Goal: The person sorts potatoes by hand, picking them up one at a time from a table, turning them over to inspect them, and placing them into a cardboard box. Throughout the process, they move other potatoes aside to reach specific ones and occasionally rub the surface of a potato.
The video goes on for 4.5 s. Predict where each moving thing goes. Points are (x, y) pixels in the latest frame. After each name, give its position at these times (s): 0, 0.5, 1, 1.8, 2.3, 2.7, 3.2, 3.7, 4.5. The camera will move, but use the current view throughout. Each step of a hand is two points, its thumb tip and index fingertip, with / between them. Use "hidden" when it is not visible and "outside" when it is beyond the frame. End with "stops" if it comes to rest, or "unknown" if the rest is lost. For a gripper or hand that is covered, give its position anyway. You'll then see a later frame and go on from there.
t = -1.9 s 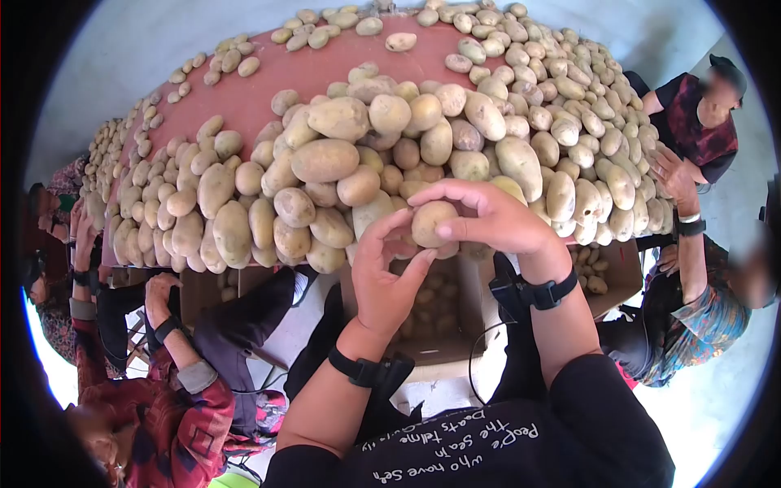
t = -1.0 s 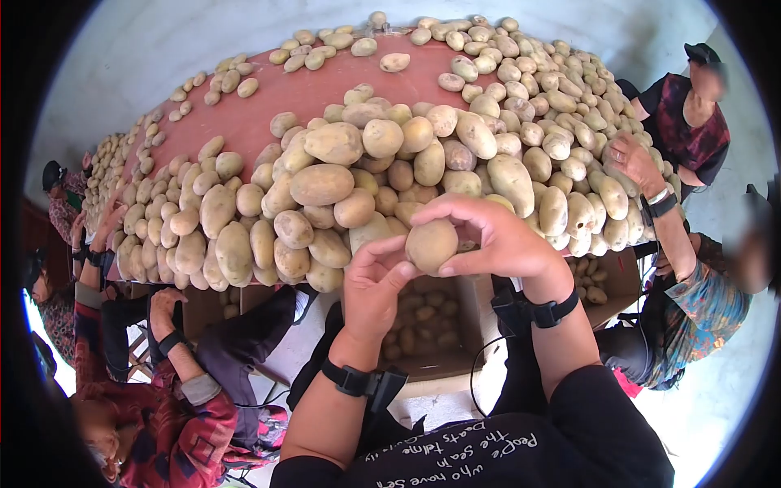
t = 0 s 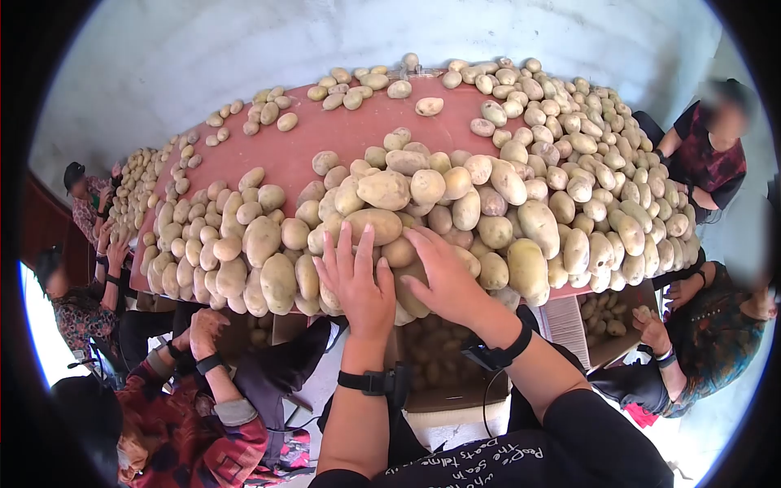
round tan potato: (398, 251) (419, 245) (474, 222) (486, 244) (476, 312) (477, 336) hidden hidden hidden
large oval brown potato: (372, 226) (372, 226) (372, 226) (372, 226) (372, 226) (372, 226) (378, 230) (393, 240) (423, 246)
right hand: (407, 278)/(408, 230) (417, 264)/(430, 229) (504, 210)/(463, 212) (523, 203)/(475, 201) (459, 302)/(444, 308) (445, 318)/(432, 316) (438, 257)/(424, 226) (445, 237)/(422, 236) (448, 256)/(439, 218)

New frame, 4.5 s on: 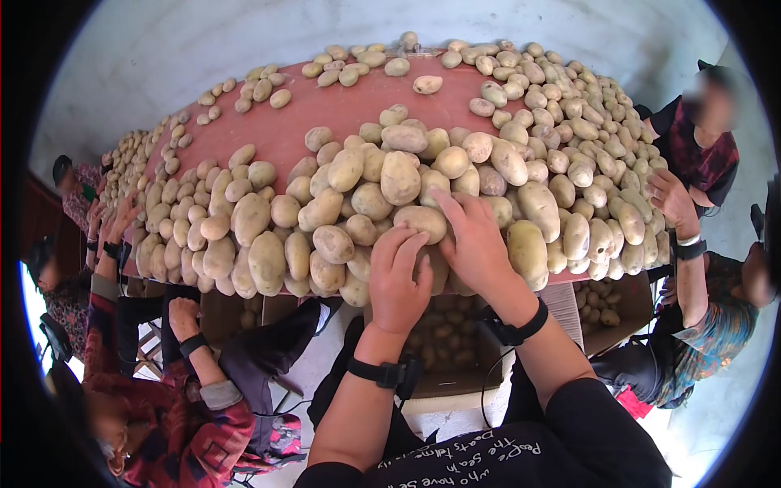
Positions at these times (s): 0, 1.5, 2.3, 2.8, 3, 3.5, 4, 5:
large oval brown potato: (420, 223) (444, 234) (450, 235) (463, 286) (467, 321) hidden hidden hidden
oval blotchy potato: (333, 243) (333, 243) (333, 243) (335, 244) (335, 245) (335, 245) (398, 248) (454, 221)
left hand: (422, 260)/(425, 237) (433, 261)/(421, 222) (440, 263)/(430, 233) (345, 249)/(313, 226) (354, 252)/(317, 226) (356, 250)/(310, 227) (422, 262)/(380, 224) (423, 267)/(422, 257)
right hand: (445, 235)/(438, 195) (464, 216)/(442, 204) (457, 233)/(445, 197) (471, 285)/(448, 272) (475, 325)/(448, 317) (469, 315)/(434, 300) (431, 284)/(415, 244) (462, 236)/(446, 202)

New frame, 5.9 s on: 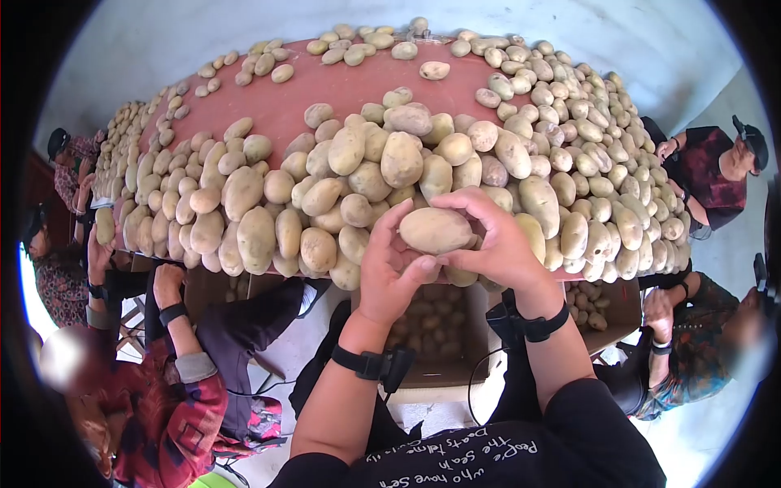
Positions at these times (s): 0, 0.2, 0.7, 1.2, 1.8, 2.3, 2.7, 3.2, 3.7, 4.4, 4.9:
oval blotchy potato: (436, 229) (430, 234) (444, 237) (346, 386) (446, 314) hidden hidden hidden hidden hidden hidden
small round potato: (356, 210) (356, 210) (356, 210) (356, 210) (356, 210) (358, 211) (361, 211) (422, 233) (442, 239) (471, 251) (446, 334)
left hand: (435, 258)/(408, 200) (429, 253)/(411, 206) (440, 266)/(440, 224) (462, 273)/(470, 250) (343, 225)/(337, 205) (369, 230)/(345, 191) (371, 228)/(345, 197) (428, 261)/(408, 208) (432, 262)/(430, 232) (372, 267)/(365, 227) (375, 253)/(366, 216)
right hand: (441, 259)/(434, 203) (443, 262)/(433, 205) (446, 247)/(436, 202) (370, 405)/(334, 368) (469, 334)/(433, 300) (456, 323)/(431, 311) (433, 299)/(414, 278) (440, 232)/(422, 211) (437, 239)/(421, 219) (470, 245)/(447, 231) (452, 315)/(433, 300)

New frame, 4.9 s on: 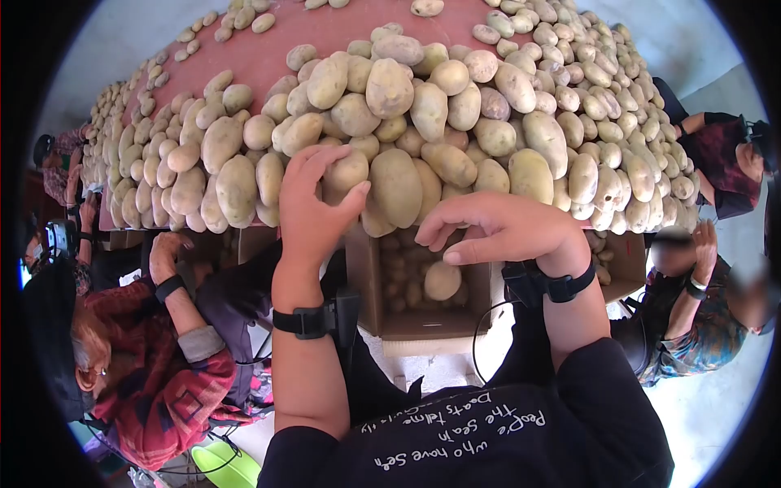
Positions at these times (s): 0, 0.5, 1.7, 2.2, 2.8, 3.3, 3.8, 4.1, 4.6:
oval yellowish potato: (345, 174) (413, 166) (439, 170) (444, 194) (463, 297) hidden hidden hidden hidden
long narrow potato: (449, 163) (449, 163) hidden hidden (446, 163) (454, 156) (434, 178) (424, 170) (425, 167)
left hand: (361, 191)/(349, 150) (425, 208)/(373, 114) (421, 193)/(422, 148) (449, 212)/(437, 144) (468, 297)/(483, 270) (419, 199)/(410, 164) (431, 194)/(428, 165) (419, 192)/(404, 150) (416, 192)/(398, 150)
right hand: (449, 258)/(427, 241) (457, 163)/(415, 176) (436, 184)/(433, 155) (464, 169)/(450, 131) (461, 182)/(459, 151) (456, 166)/(465, 137) (451, 149)/(445, 168) (466, 133)/(435, 157) (454, 147)/(431, 142)

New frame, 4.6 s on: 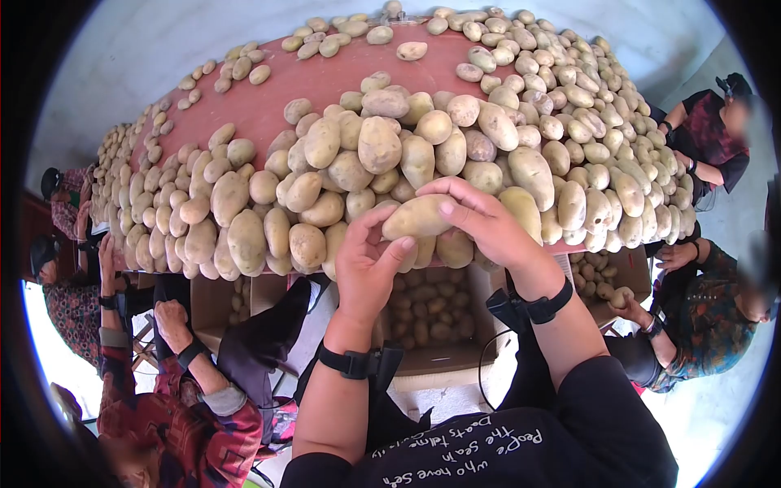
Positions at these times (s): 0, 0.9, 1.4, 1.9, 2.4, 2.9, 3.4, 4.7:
long narrow potato: (419, 216) (454, 294) hidden hidden hidden hidden hidden hidden
speckled orange-tan potato: (307, 245) (308, 246) (310, 244) (315, 245) (400, 229) (429, 208) (420, 220) hidden
left hand: (410, 242)/(391, 205) (324, 253)/(296, 232) (326, 252)/(307, 232) (317, 243)/(295, 234) (383, 237)/(369, 213) (411, 236)/(393, 192) (421, 250)/(398, 204) (300, 244)/(283, 217)
right hand: (440, 200)/(420, 195) (455, 290)/(441, 282) (434, 276)/(424, 273) (421, 265)/(409, 261) (427, 213)/(404, 214) (448, 224)/(431, 180) (444, 235)/(421, 189) (414, 303)/(394, 288)

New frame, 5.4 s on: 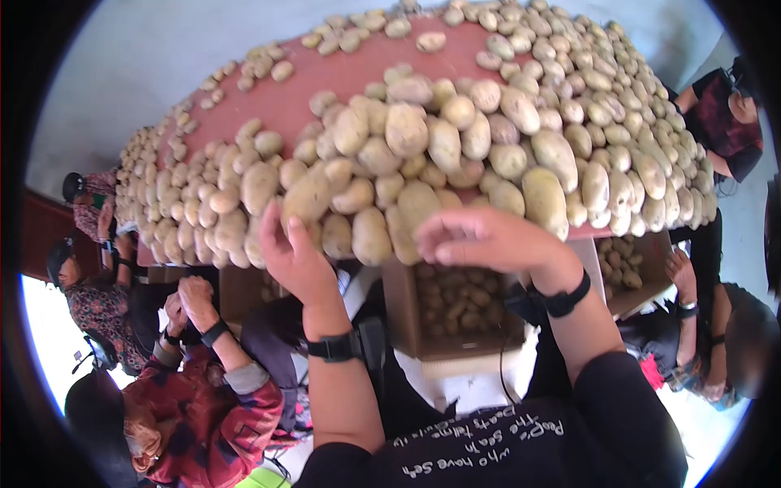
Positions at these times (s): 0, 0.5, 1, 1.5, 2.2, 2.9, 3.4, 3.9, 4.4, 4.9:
oblong tan potato: (307, 198) (447, 213) (464, 203) (461, 202) (470, 253) hidden hidden hidden hidden hidden
pale yellow-green potato: (506, 200) (506, 200) (506, 200) (506, 200) (506, 200) (503, 201) (477, 195) (445, 218) (453, 213) (500, 259)
left hand: (291, 218)/(273, 203) (420, 221)/(410, 182) (427, 211)/(440, 187) (438, 233)/(430, 191) (440, 267)/(457, 231) (467, 295)/(482, 267) (458, 240)/(470, 234) (409, 215)/(442, 205) (451, 247)/(436, 191) (415, 220)/(391, 187)
right hand: (438, 255)/(420, 240) (461, 203)/(442, 194) (470, 227)/(456, 178) (468, 226)/(453, 182) (514, 174)/(509, 149) (510, 217)/(502, 188) (487, 192)/(482, 184) (467, 232)/(448, 193) (464, 208)/(442, 185) (493, 260)/(474, 247)

